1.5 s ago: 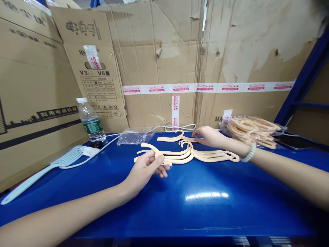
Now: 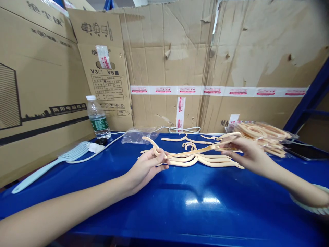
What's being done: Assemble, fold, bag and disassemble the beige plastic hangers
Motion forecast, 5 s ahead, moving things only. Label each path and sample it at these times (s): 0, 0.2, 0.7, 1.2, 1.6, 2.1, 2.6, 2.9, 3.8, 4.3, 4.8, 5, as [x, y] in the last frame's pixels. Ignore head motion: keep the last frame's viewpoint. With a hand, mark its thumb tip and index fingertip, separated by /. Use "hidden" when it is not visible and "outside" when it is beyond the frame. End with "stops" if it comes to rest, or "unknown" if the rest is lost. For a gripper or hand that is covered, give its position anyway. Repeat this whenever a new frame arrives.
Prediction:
beige folding plastic hanger: [214, 146] [214, 147] [209, 153] [209, 154] [209, 152] [208, 149] [201, 144] [204, 142] [198, 162] stops
beige hanger extension arm: [154, 145] [155, 146] [156, 145] [157, 145] [156, 144] [154, 145] [150, 145] [149, 148] [145, 164] [146, 163] [146, 160] [146, 159]
left hand: [168, 153]/[165, 156] [168, 154]/[164, 157] [169, 155]/[166, 158] [169, 156]/[166, 159] [170, 156]/[165, 159] [169, 157]/[161, 159] [166, 154]/[161, 155] [173, 168]/[165, 184] [175, 187]/[176, 181] [174, 185]/[176, 180] [172, 181]/[176, 179] [172, 180]/[176, 179]
right hand: [222, 151]/[220, 148] [222, 151]/[219, 148] [221, 153]/[221, 152] [221, 153]/[221, 153] [222, 155]/[218, 153] [222, 158]/[218, 158] [217, 160]/[213, 160] [220, 156]/[218, 156] [221, 169]/[222, 172] [221, 168]/[222, 170] [219, 165]/[221, 167] [220, 165]/[221, 167]

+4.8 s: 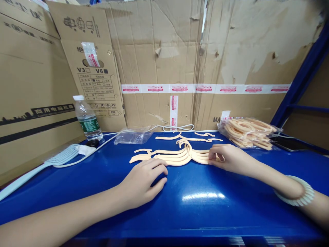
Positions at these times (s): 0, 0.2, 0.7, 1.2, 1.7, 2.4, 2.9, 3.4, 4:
beige hanger extension arm: [204, 134] [204, 134] [204, 134] [204, 134] [204, 134] [204, 134] [201, 126] [164, 156] [148, 150]
left hand: [164, 178]/[168, 177] [164, 178]/[168, 176] [163, 179]/[168, 179] [164, 179]/[169, 180] [164, 179]/[169, 181] [165, 182]/[170, 185] [167, 184]/[173, 180] [170, 170]/[168, 175] [157, 160]/[152, 164]
right hand: [210, 160]/[213, 162] [211, 161]/[212, 162] [212, 160]/[212, 162] [211, 156]/[213, 160] [218, 140]/[217, 142] [207, 135]/[210, 133] [203, 134]/[204, 137] [170, 182]/[174, 164] [192, 141]/[191, 142]

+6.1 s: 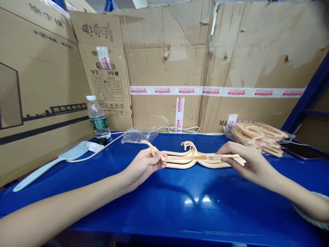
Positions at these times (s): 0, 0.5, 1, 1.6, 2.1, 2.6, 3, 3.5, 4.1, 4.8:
beige folding plastic hanger: [196, 161] [196, 161] [196, 161] [196, 161] [196, 161] [196, 161] [196, 161] [196, 161] [196, 161] [192, 151]
beige folding plastic hanger: [208, 157] [208, 159] [207, 159] [208, 160] [204, 162] [200, 153] [201, 139] [196, 156] [198, 165] [192, 154]
beige hanger extension arm: [143, 162] [143, 162] [143, 162] [143, 162] [143, 162] [143, 162] [143, 162] [143, 162] [145, 161] [147, 150]
beige hanger extension arm: [152, 147] [151, 147] [151, 147] [151, 147] [148, 146] [145, 145] [144, 145] [141, 173] [147, 163] [153, 154]
stack of beige plastic hangers: [194, 153] [194, 153] [194, 153] [194, 153] [194, 153] [194, 153] [194, 153] [194, 153] [194, 154] [190, 147]
left hand: [167, 154]/[162, 157] [167, 154]/[161, 156] [166, 154]/[160, 156] [167, 155]/[162, 157] [164, 153]/[157, 156] [162, 151]/[155, 154] [164, 148]/[161, 153] [180, 208]/[188, 208] [178, 199]/[185, 189] [174, 183]/[179, 171]
right hand: [224, 157]/[217, 158] [224, 158]/[217, 159] [225, 158]/[218, 160] [225, 158]/[218, 160] [221, 161]/[215, 163] [219, 166]/[212, 164] [219, 157]/[213, 153] [218, 168]/[220, 168] [219, 169]/[222, 170] [215, 157]/[213, 158]

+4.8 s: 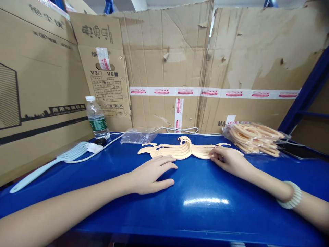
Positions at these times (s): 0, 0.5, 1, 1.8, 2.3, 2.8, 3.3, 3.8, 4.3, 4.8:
left hand: [173, 183]/[179, 171] [172, 180]/[177, 170] [172, 181]/[178, 171] [171, 181]/[178, 170] [171, 182]/[178, 170] [172, 181]/[178, 170] [172, 181]/[177, 170] [172, 181]/[177, 170] [172, 188]/[183, 177] [171, 180]/[176, 161]
right hand: [214, 157]/[211, 158] [212, 162]/[210, 164] [213, 167]/[208, 168] [212, 167]/[208, 168] [213, 168]/[209, 168] [213, 167]/[208, 168] [213, 167]/[208, 168] [215, 166]/[207, 168] [219, 158]/[216, 157] [217, 155]/[219, 156]

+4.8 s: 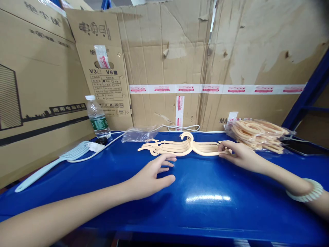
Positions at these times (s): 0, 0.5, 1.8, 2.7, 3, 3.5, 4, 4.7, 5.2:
beige folding plastic hanger: [192, 148] [195, 136] [188, 145] [187, 172] [186, 175] [188, 169] [189, 169] [186, 176] [185, 174]
beige hanger extension arm: [151, 148] [152, 146] [163, 155] hidden hidden hidden hidden hidden hidden
left hand: [173, 178]/[177, 159] [162, 155]/[159, 148] [170, 158]/[172, 153] [177, 159]/[174, 151] [175, 160]/[172, 150] [181, 173]/[184, 163] [181, 175]/[184, 161] [176, 178]/[180, 171] [178, 178]/[180, 173]
right hand: [219, 153]/[221, 154] [221, 148]/[219, 146] [217, 153]/[212, 140] [203, 176]/[195, 167] [204, 186]/[190, 172] [207, 196]/[189, 171] [207, 193]/[193, 172] [207, 189]/[194, 172] [208, 190]/[192, 178]

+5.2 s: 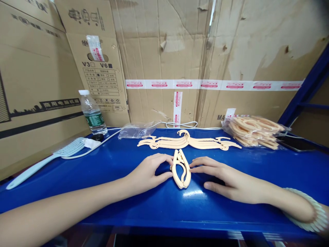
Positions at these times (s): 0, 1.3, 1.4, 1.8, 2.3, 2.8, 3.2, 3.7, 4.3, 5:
beige folding plastic hanger: [188, 143] [188, 143] [188, 143] [188, 143] [188, 143] [189, 143] [189, 143] [190, 143] [188, 137] [187, 136]
beige hanger extension arm: [146, 143] [146, 143] [146, 143] [146, 143] [146, 143] [145, 144] [145, 144] [145, 144] [146, 147] [162, 151]
left hand: [174, 174]/[176, 169] [165, 165]/[170, 165] [165, 165]/[170, 165] [164, 165]/[170, 164] [165, 166]/[170, 165] [165, 165]/[171, 164] [165, 165]/[170, 163] [164, 164]/[171, 160] [152, 164]/[166, 155] [167, 159]/[169, 145]
right hand: [204, 185]/[188, 174] [211, 154]/[206, 152] [214, 150]/[209, 147] [217, 147]/[213, 145] [215, 147]/[213, 148] [215, 148]/[216, 151] [214, 149]/[216, 151] [215, 148]/[216, 151] [218, 144]/[219, 145] [218, 146]/[218, 147]

